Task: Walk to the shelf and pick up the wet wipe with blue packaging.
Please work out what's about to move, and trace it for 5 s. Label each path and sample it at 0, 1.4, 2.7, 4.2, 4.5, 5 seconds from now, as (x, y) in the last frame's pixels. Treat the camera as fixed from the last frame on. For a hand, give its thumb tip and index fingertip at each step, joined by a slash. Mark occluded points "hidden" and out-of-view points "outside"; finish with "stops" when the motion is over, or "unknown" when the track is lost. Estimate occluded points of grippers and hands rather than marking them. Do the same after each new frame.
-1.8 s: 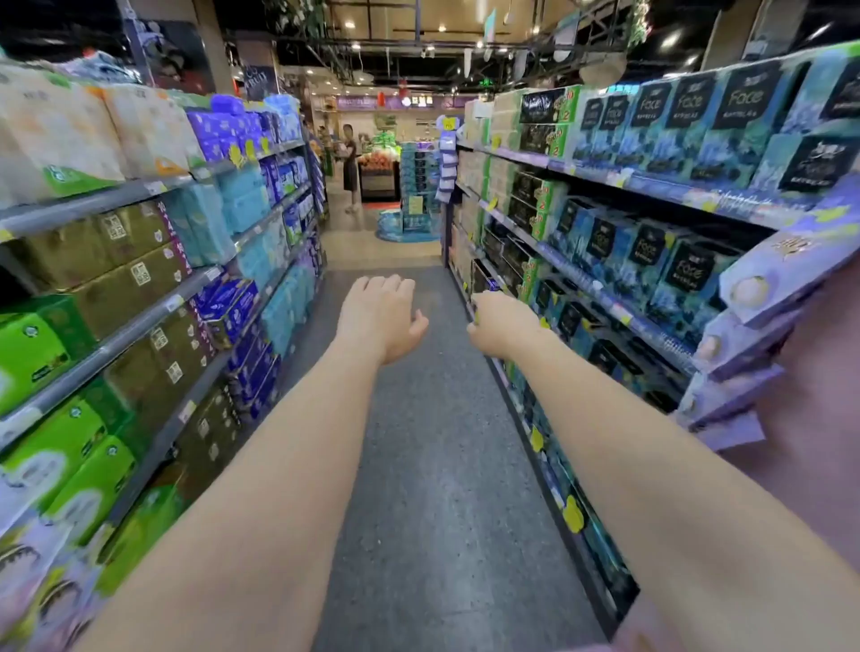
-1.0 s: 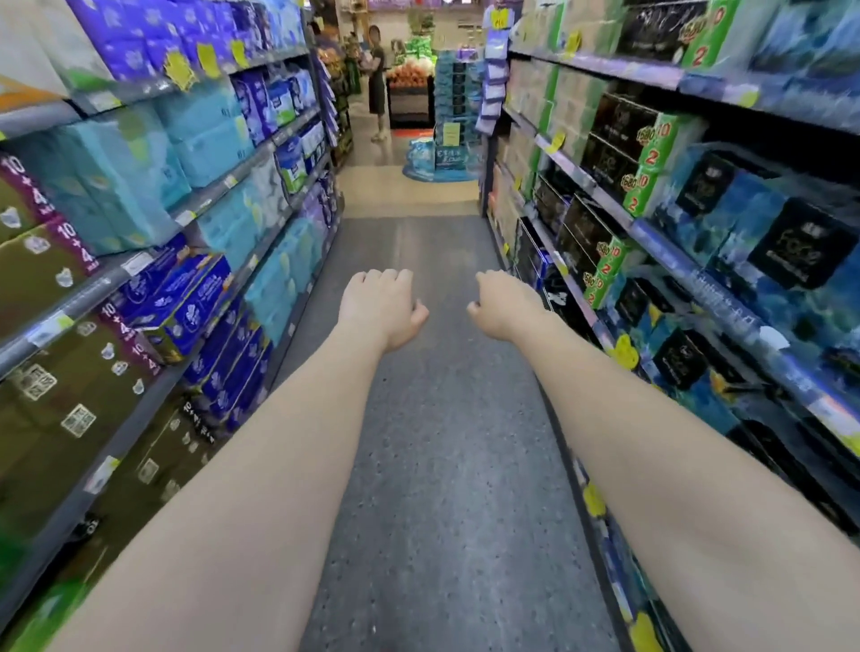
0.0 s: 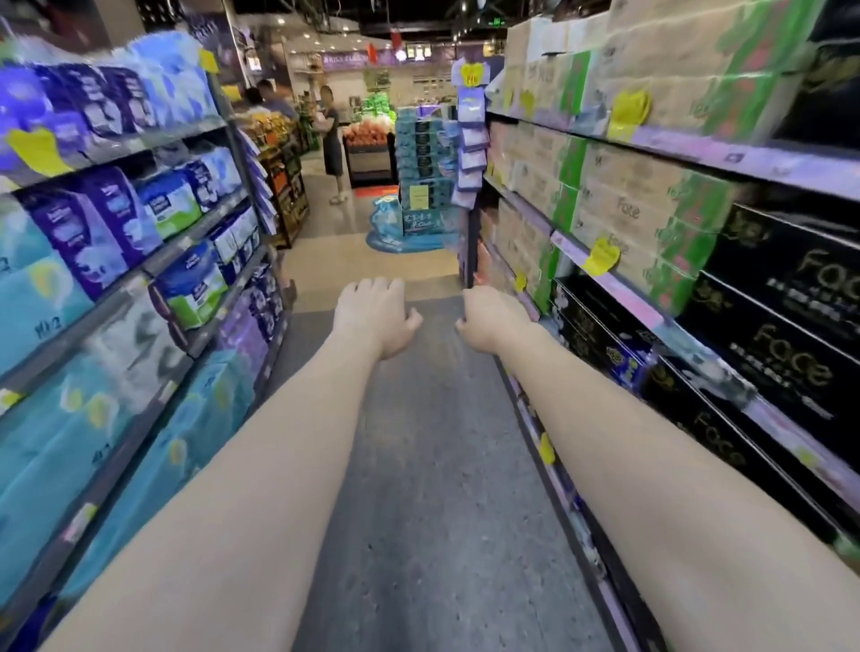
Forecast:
left hand: (413, 311)/(394, 300) (401, 155)/(398, 153) (424, 127)/(425, 127) (445, 129)/(452, 126) stops
right hand: (458, 319)/(471, 308) (415, 159)/(421, 160) (438, 128)/(443, 128) (446, 138)/(456, 136) (446, 121)/(454, 122) (449, 123)/(458, 123)

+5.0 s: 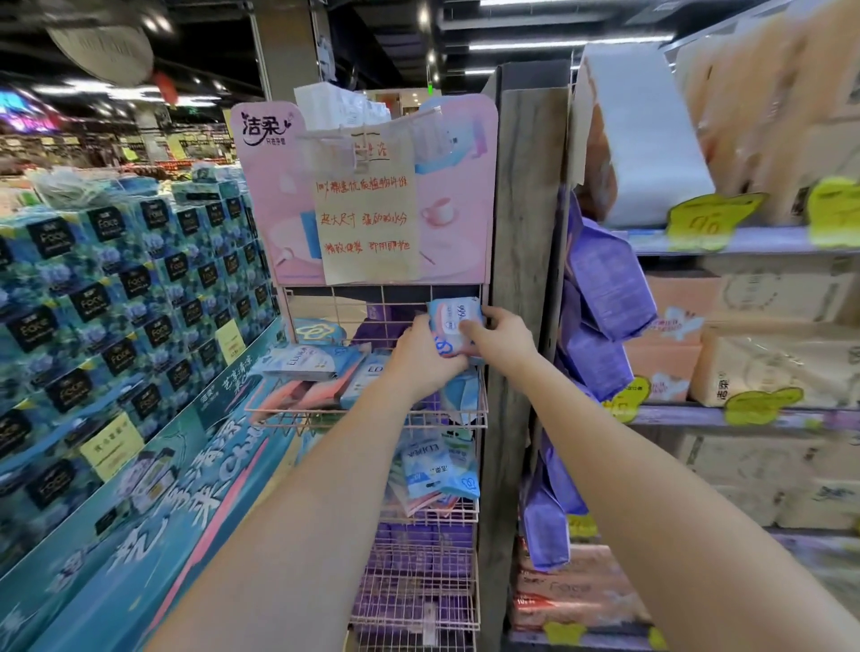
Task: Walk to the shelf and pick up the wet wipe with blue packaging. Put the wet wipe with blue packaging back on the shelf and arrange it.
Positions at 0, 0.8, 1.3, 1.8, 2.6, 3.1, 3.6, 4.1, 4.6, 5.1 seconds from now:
pink and blue large wipes pack: (456, 325) (457, 334) (456, 337) (473, 342) stops
blue EDI wet wipe packet: (304, 360) (304, 360) (304, 360) (310, 360) (320, 359) (313, 323) (316, 312) (308, 310) (281, 314) (250, 316)
blue EDI wet wipe packet: (365, 378) (365, 378) (365, 378) (365, 378) (366, 372) (353, 345) (352, 309) (327, 310) (303, 311) (271, 312)
left hand: (470, 361)/(442, 331) (472, 380)/(435, 332) (463, 377)/(429, 326) (351, 336)/(338, 319) (305, 361)/(269, 349) (295, 323)/(287, 295) (302, 307)/(307, 290) (310, 303)/(320, 288) (307, 331)/(302, 308) (272, 327)/(265, 307)
right hand: (463, 324)/(480, 310) (463, 327)/(480, 317) (469, 325)/(489, 323) (382, 352)/(381, 333) (357, 379)/(400, 337) (344, 357)/(395, 314) (351, 319)/(382, 293) (322, 320)/(352, 293) (317, 321)/(336, 301) (316, 383)/(351, 369)

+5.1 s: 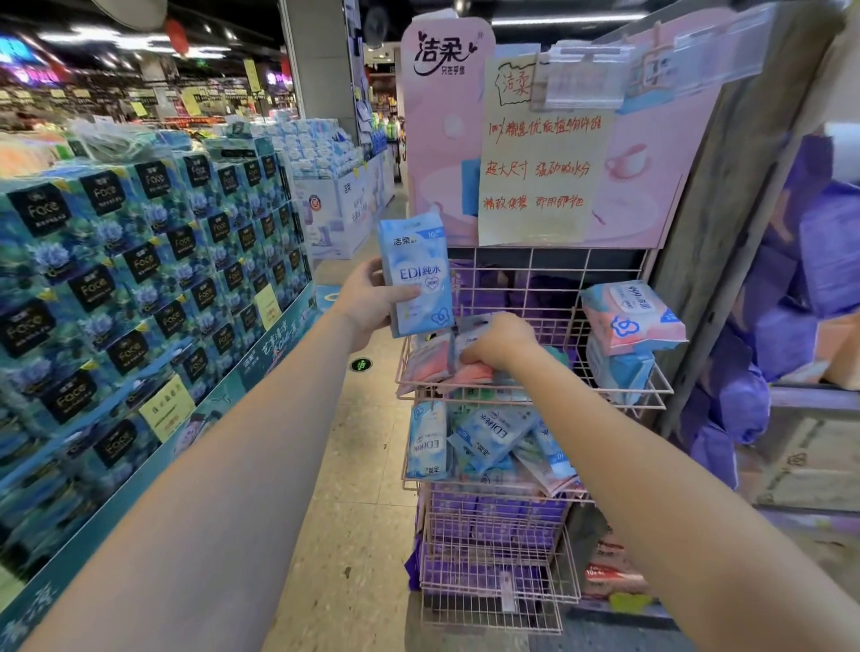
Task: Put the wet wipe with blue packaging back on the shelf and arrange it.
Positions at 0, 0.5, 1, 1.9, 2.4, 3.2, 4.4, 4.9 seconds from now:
blue EDI wet wipe packet: (390, 278) (383, 278) (384, 281) (367, 281) (363, 281) (358, 280) (431, 315) (425, 311)
blue EDI wet wipe packet: (419, 274) (413, 274) (413, 279) (397, 276) (394, 275) (388, 275) (438, 317) (432, 321)
pink wet wipe packet: (470, 360) (488, 308) (493, 303) stops
pink wet wipe packet: (429, 363) (429, 363) (429, 363) (421, 360) (423, 360) (421, 359) (492, 301) (482, 297)
left hand: (417, 292)/(400, 269) (414, 293)/(399, 270) (414, 296)/(397, 272) (399, 293)/(383, 272) (396, 292)/(377, 271) (389, 293)/(371, 272) (429, 334)/(415, 307) (428, 331)/(391, 315)
right hand: (457, 355)/(486, 340) (486, 325)/(513, 287) (506, 327)/(516, 311) (409, 376)/(444, 348) (428, 368)/(434, 341) (434, 363)/(442, 335) (500, 321)/(518, 280) (498, 331)/(517, 308)

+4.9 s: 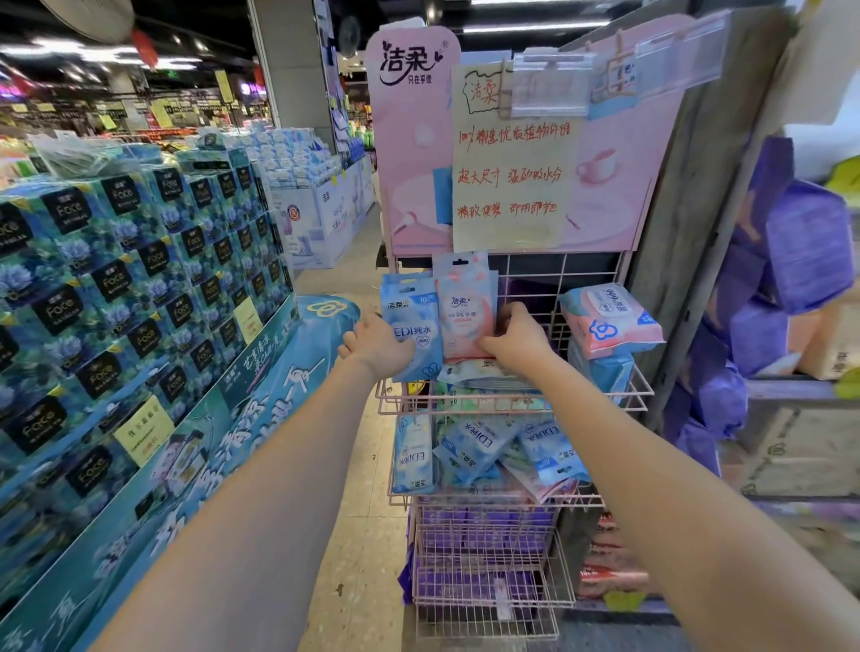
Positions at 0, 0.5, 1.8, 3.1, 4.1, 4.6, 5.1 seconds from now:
blue EDI wet wipe packet: (414, 332) (413, 336) (414, 355) stops
pink wet wipe packet: (464, 307) (465, 311) (468, 290) (483, 363) stops
green wet wipe packet: (477, 372) (473, 392) (484, 377) (494, 349) (449, 320) (446, 294) (433, 266)
green wet wipe packet: hidden hidden (472, 391) (472, 391) (471, 388) (493, 374) (521, 325)
left hand: (411, 342)/(372, 328) (411, 339)/(373, 330) (457, 292)/(443, 301) (451, 337)/(455, 338) (445, 315)/(438, 302) (441, 287)/(435, 279) (431, 263)/(424, 253)
right hand: (481, 341)/(500, 316) (494, 376)/(509, 376) (516, 360)/(512, 333) (506, 347)/(506, 324) (495, 390)/(500, 375) (513, 375)/(513, 347) (529, 332)/(534, 315)

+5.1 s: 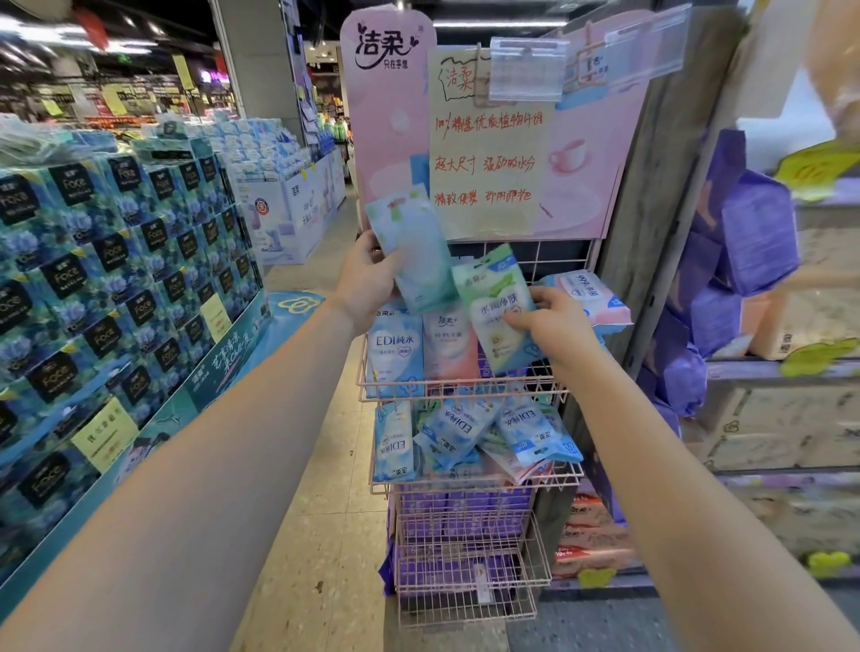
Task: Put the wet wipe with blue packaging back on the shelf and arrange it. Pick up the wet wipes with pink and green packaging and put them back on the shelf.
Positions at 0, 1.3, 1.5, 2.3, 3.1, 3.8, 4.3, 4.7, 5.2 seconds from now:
green wet wipe packet: (413, 249) (513, 304) (511, 317) (510, 325) (513, 286) stops
green wet wipe packet: (499, 308) (521, 270) (517, 281) (515, 282) (518, 351) stops
left hand: (409, 248)/(402, 239) (509, 302)/(495, 280) (513, 315)/(486, 281) (514, 310)/(473, 283) (506, 302)/(486, 275) (443, 448)/(437, 426) (445, 468)/(420, 455) (445, 437)/(425, 452) (416, 434)/(411, 431)
right hand: (506, 316)/(510, 299) (529, 295)/(527, 273) (526, 299)/(528, 268) (522, 300)/(526, 278) (541, 287)/(530, 256) (501, 449)/(491, 408) (489, 463)/(481, 433) (508, 460)/(517, 434) (523, 471)/(537, 436)

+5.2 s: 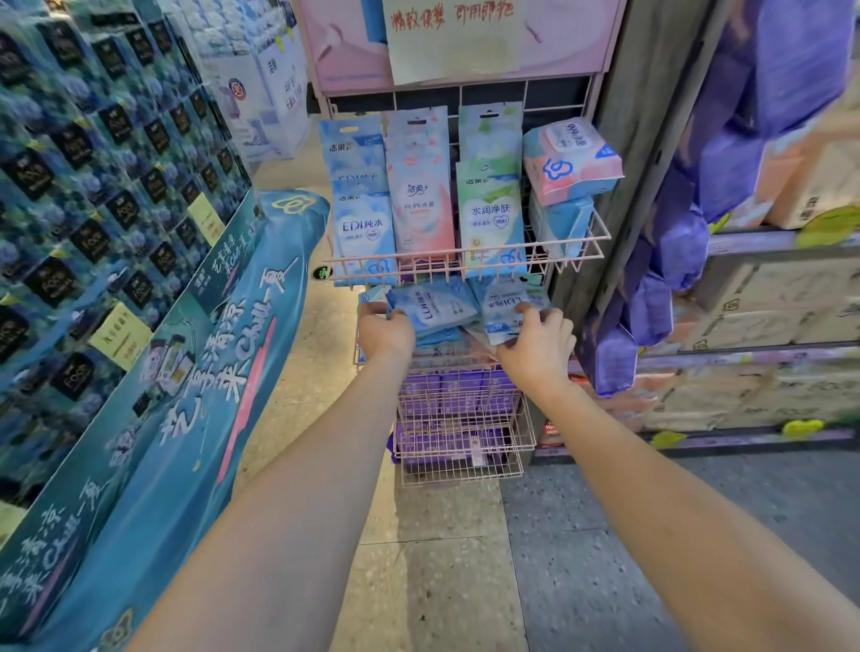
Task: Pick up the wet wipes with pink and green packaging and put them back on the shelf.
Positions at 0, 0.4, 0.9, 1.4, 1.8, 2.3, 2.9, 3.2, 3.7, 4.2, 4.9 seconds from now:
blue EDI wet wipe packet: (433, 307) (430, 318) (440, 336) (443, 344) (445, 349) (446, 352) (450, 314) (415, 307) (327, 191) (331, 191) (334, 194)
blue EDI wet wipe packet: (509, 308) (505, 310) (519, 309) (512, 322) (522, 328) (494, 355) (475, 349) (448, 325) (367, 189) stops
left hand: (395, 315)/(390, 312) (383, 294)/(390, 308) (393, 293)/(411, 307) (415, 288)/(423, 302) (435, 332)/(440, 323) (436, 332)/(436, 319) (472, 344)/(471, 311) (444, 336)/(424, 288) (359, 203)/(330, 157) (356, 207)/(340, 192) (367, 202)/(345, 180)
right hand: (503, 346)/(519, 313) (510, 333)/(534, 318) (527, 322)/(533, 324) (533, 311)/(532, 313) (538, 295)/(535, 304) (505, 298)/(496, 321) (490, 288)/(473, 310) (463, 302)/(475, 286) (382, 189)/(392, 168) (371, 225)/(378, 186) (376, 225)/(392, 175)

